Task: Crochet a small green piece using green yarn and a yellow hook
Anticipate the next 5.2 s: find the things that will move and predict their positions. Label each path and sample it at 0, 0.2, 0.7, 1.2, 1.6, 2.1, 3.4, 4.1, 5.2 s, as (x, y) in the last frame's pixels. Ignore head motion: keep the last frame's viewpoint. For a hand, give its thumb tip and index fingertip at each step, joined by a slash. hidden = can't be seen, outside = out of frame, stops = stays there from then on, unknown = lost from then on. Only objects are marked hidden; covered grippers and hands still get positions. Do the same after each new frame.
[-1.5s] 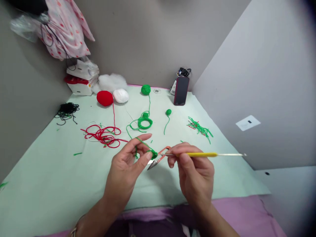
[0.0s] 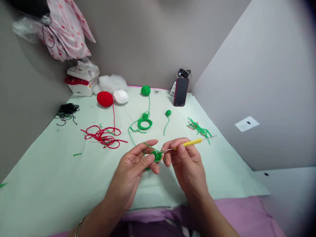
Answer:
yellow crochet hook: (189, 144) (195, 147) (169, 194) (192, 162) (201, 155) (190, 144) (183, 175) (189, 144) (192, 157)
left hand: (160, 151)/(158, 143) (158, 150)/(157, 142) (158, 153)/(153, 137) (158, 152)/(154, 137) (156, 149)/(156, 140) (157, 150)/(155, 141) (161, 153)/(157, 138) (158, 151)/(157, 144) (161, 154)/(157, 138)
right hand: (179, 144)/(172, 149) (180, 147)/(172, 151) (161, 164)/(151, 162) (167, 154)/(159, 153) (174, 152)/(167, 150) (177, 145)/(168, 149) (164, 158)/(157, 154) (176, 145)/(168, 149) (172, 152)/(164, 152)

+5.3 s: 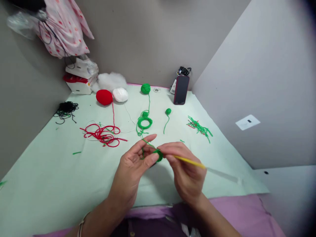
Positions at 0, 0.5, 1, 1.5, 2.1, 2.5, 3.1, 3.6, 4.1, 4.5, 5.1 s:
yellow crochet hook: (190, 161) (187, 150) (196, 157) (197, 151) (191, 151) (189, 143) (184, 187) (191, 149) (188, 162) (187, 149) (196, 155)
small green crochet piece: (159, 155) (157, 156) (156, 155) (154, 155) (157, 156) (156, 154) (155, 154) (152, 152) (157, 153) (159, 155) (155, 153)
left hand: (160, 152)/(155, 137) (159, 152)/(156, 139) (155, 150)/(153, 140) (155, 149)/(154, 138) (157, 150)/(155, 139) (156, 150)/(155, 140) (157, 153)/(150, 138) (152, 146)/(152, 135) (159, 151)/(155, 137) (159, 151)/(157, 139) (155, 150)/(154, 139)
right hand: (165, 155)/(157, 152) (169, 148)/(161, 149) (175, 154)/(165, 152) (177, 152)/(169, 151) (173, 150)/(166, 149) (177, 144)/(168, 147) (163, 163)/(153, 158) (175, 148)/(167, 149) (164, 154)/(157, 151) (171, 148)/(163, 149) (174, 152)/(165, 151)

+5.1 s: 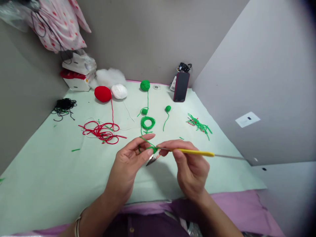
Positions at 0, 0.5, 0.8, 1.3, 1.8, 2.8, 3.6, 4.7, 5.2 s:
yellow crochet hook: (197, 152) (194, 169) (199, 160) (182, 172) (189, 149) (193, 142) (199, 150) (188, 139) (187, 143)
small green crochet piece: (154, 150) (153, 149) (152, 150) (157, 154) (156, 151) (156, 152) (152, 150) (152, 156) (158, 152)
right hand: (174, 148)/(164, 147) (167, 157)/(156, 154) (173, 153)/(164, 150) (167, 152)/(159, 148) (169, 148)/(162, 146) (178, 142)/(168, 145) (178, 148)/(170, 147) (176, 140)/(170, 143) (171, 142)/(164, 144)

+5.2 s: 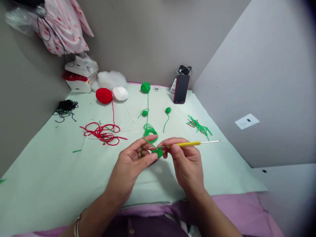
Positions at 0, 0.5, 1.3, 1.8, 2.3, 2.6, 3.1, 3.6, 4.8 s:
yellow crochet hook: (188, 144) (199, 152) (196, 151) (200, 150) (187, 140) (192, 143) (198, 165) (179, 187) (188, 148)
small green crochet piece: (159, 153) (157, 153) (157, 155) (152, 150) (157, 154) (156, 156) (155, 154) (156, 152) (157, 153)
left hand: (160, 152)/(158, 138) (158, 149)/(158, 139) (157, 149)/(156, 135) (157, 145)/(157, 137) (157, 149)/(157, 141) (156, 147)/(157, 143) (153, 149)/(154, 143) (158, 150)/(157, 136) (164, 153)/(160, 138)
right hand: (172, 144)/(165, 145) (177, 149)/(169, 149) (176, 150)/(168, 150) (176, 149)/(169, 148) (176, 141)/(169, 145) (178, 144)/(169, 148) (172, 158)/(163, 156) (165, 161)/(155, 157) (171, 146)/(163, 146)

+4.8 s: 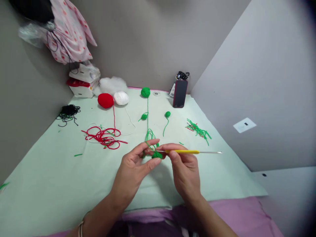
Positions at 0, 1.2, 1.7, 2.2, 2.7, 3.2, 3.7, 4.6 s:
yellow crochet hook: (186, 151) (201, 114) (181, 109) (181, 111) (180, 91) (180, 96) (174, 112) (176, 101)
small green crochet piece: (157, 156) (204, 119) (181, 121) (175, 114) (167, 104) (148, 102) (148, 110) (145, 112)
left hand: (164, 157)/(160, 142) (130, 150)/(130, 132) unknown
right hand: (169, 149)/(162, 149) (204, 106)/(200, 112) (180, 109)/(178, 116) (178, 111)/(175, 120) (176, 88)/(171, 98) (164, 97)/(156, 96) (158, 112)/(150, 101) (163, 102)/(159, 104)

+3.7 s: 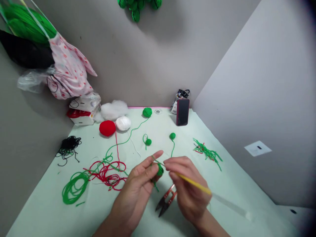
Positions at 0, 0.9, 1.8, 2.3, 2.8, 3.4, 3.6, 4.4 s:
yellow crochet hook: (195, 184) (192, 158) (187, 155) (197, 166) (198, 172) (194, 164) (185, 166) (191, 171)
small green crochet piece: (160, 170) (157, 168) (158, 168) (157, 169) (155, 167) (154, 166) (157, 169) (156, 169)
left hand: (161, 162)/(161, 152) (158, 163)/(156, 149) (160, 165)/(156, 151) (158, 166)/(155, 153) (157, 163)/(155, 150) (158, 163)/(157, 151) (160, 164)/(157, 152) (156, 164)/(155, 156)
right hand: (171, 170)/(164, 166) (176, 157)/(172, 159) (175, 156)/(170, 159) (178, 165)/(170, 167) (176, 167)/(168, 165) (174, 162)/(169, 162) (167, 163)/(162, 164) (173, 168)/(165, 168)

